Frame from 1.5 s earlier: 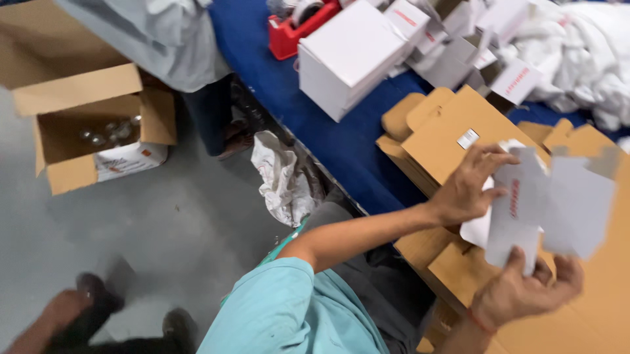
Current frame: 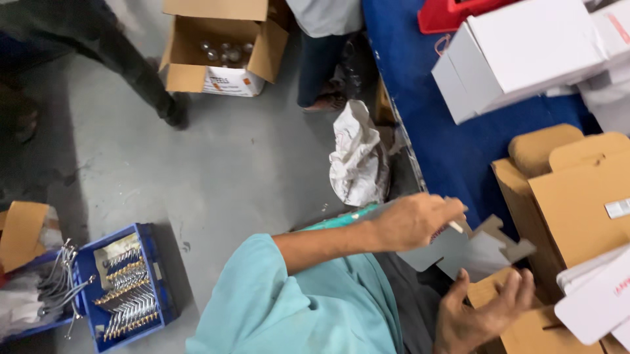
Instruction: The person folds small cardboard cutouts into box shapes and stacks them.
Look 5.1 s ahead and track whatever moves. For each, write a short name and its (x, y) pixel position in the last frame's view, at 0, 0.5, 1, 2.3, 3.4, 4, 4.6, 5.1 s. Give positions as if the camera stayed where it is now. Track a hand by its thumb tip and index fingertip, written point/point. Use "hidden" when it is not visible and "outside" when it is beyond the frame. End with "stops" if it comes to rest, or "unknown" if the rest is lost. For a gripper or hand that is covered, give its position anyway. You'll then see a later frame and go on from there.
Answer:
small white SOMANY carton: (471, 250) (461, 255) (443, 261) (452, 274) (452, 222) (445, 234) (440, 237) (439, 248)
left hand: (448, 226)/(460, 216) (451, 248)/(452, 244) (443, 273)/(469, 235) (437, 252)/(444, 247) (423, 224)/(430, 198) (431, 256)/(447, 200) (424, 254)/(440, 225) (430, 267)/(435, 228)
right hand: (462, 272)/(505, 275) (445, 265)/(455, 256) (445, 273)/(455, 268) (494, 289)/(486, 280) (426, 246)/(477, 226) (424, 260)/(436, 247) (429, 259)/(455, 241) (429, 268)/(454, 255)

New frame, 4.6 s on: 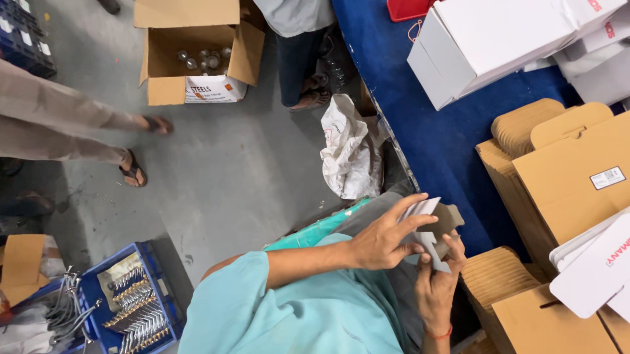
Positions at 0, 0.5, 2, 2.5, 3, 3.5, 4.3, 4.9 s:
small white SOMANY carton: (435, 231) (435, 242) (430, 228) (424, 226) (418, 230) (422, 233) (433, 243) (439, 250)
left hand: (421, 249)/(435, 220) (428, 263)/(429, 223) (416, 218)/(428, 197) (413, 218)/(425, 203) (421, 217)/(423, 206) (429, 218)/(429, 215) (426, 267)/(447, 222) (421, 260)/(454, 233)
right hand: (426, 253)/(451, 234) (427, 263)/(451, 248) (430, 229)/(454, 221) (419, 231)/(450, 219) (438, 234)/(446, 213) (433, 231)/(436, 211) (490, 282)/(477, 252) (451, 256)/(465, 257)

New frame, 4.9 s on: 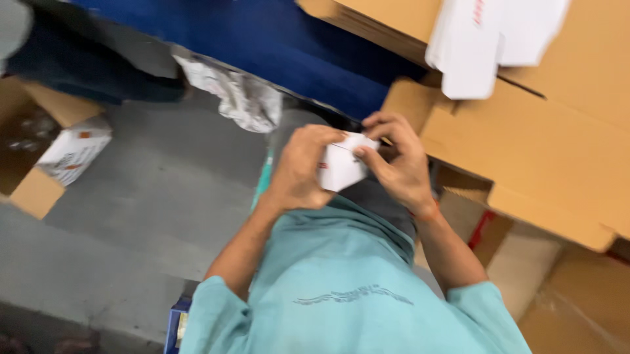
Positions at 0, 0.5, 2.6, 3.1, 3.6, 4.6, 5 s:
small white SOMANY carton: (345, 160) (335, 187) hidden hidden hidden hidden hidden
small white SOMANY carton: (497, 34) (497, 34) (497, 34) (508, 40) (504, 60) (357, 140) (357, 147)
left hand: (340, 180)/(340, 140) (333, 206)/(333, 168) unknown
right hand: (360, 154)/(371, 144) (352, 180)/(351, 173) (451, 148)/(456, 134) (476, 94)/(507, 87) (463, 87)/(497, 71) (383, 149)/(398, 134) (378, 147)/(395, 121)

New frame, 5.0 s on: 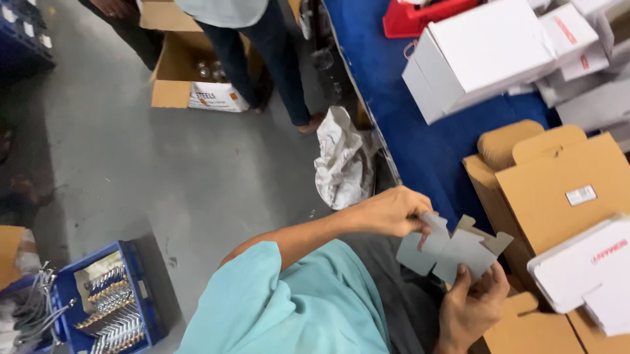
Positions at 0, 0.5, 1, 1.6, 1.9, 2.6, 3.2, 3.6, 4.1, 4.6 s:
small white SOMANY carton: (451, 250) (443, 254) (443, 251) (408, 277) (440, 252) (471, 257) (450, 217) (447, 223) (421, 260) (437, 233)
left hand: (426, 233)/(431, 228) (430, 260)/(422, 246) (437, 259)/(427, 246) (400, 285)/(454, 240) (430, 256)/(442, 223) (433, 240)/(445, 232) (434, 268)/(429, 177) (419, 257)/(439, 194) (410, 239)/(427, 230) (412, 243)/(426, 199)
right hand: (460, 264)/(490, 259) (436, 258)/(444, 255) (428, 263)/(438, 253) (442, 285)/(454, 275) (469, 279)/(494, 263) (480, 280)/(482, 274) (429, 263)/(447, 252) (456, 262)/(486, 244) (433, 284)/(419, 248) (399, 249)/(442, 228)

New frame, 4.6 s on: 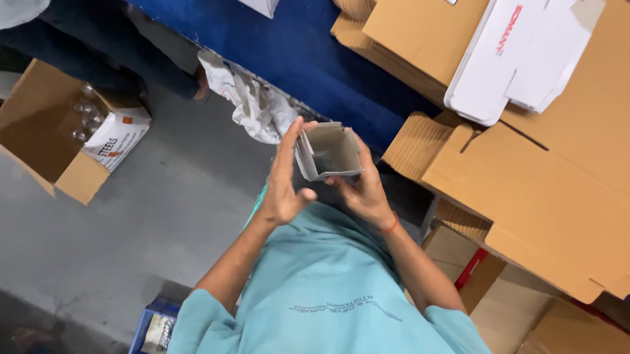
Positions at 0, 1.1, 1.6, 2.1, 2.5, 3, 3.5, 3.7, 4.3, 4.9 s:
small white SOMANY carton: (328, 152) (321, 141) (320, 147) (312, 147) (328, 148) (336, 148) (340, 180) (340, 184) (350, 170) (356, 179)
left hand: (308, 185)/(301, 123) (306, 143)/(306, 117) (314, 145)/(310, 124) (302, 144)/(305, 126) (320, 151)/(318, 131) (336, 185)/(304, 128) (338, 206)/(330, 153) (337, 201)/(339, 158) (345, 184)/(350, 146) (354, 195)/(361, 156)
right hand: (327, 179)/(347, 130) (326, 144)/(341, 112) (323, 151)/(332, 120) (328, 148)/(323, 118) (332, 145)/(329, 123) (357, 139)/(351, 139) (367, 178)/(356, 162) (351, 191)/(361, 176) (365, 167)/(375, 155) (366, 179)/(368, 172)

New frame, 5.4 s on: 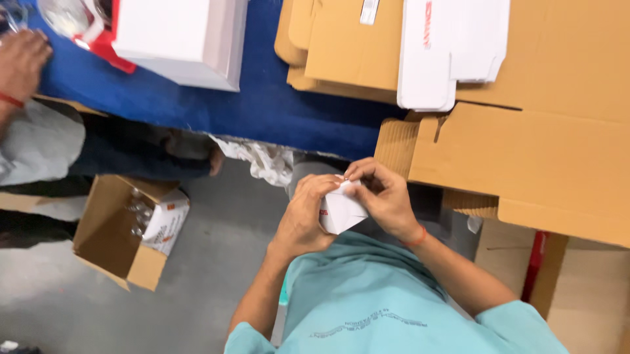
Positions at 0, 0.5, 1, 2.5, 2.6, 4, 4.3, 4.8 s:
small white SOMANY carton: (342, 206) (259, 24) outside hidden hidden hidden hidden hidden
small white SOMANY carton: (451, 47) (451, 47) (451, 47) (435, 61) (420, 81) (357, 200) (353, 227) (347, 204)
left hand: (341, 217)/(336, 184) (245, 65)/(260, 1) outside (405, 89)/(399, 64) (386, 115)/(379, 90) (342, 223)/(347, 192) (347, 261)/(358, 192) (331, 221)/(325, 193)
right hand: (348, 190)/(351, 179) (373, 201)/(378, 162) (423, 169)/(427, 148) (418, 143)/(450, 104) (409, 163)/(451, 115) (377, 193)/(375, 184) (392, 214)/(377, 202) (374, 182)/(376, 163)

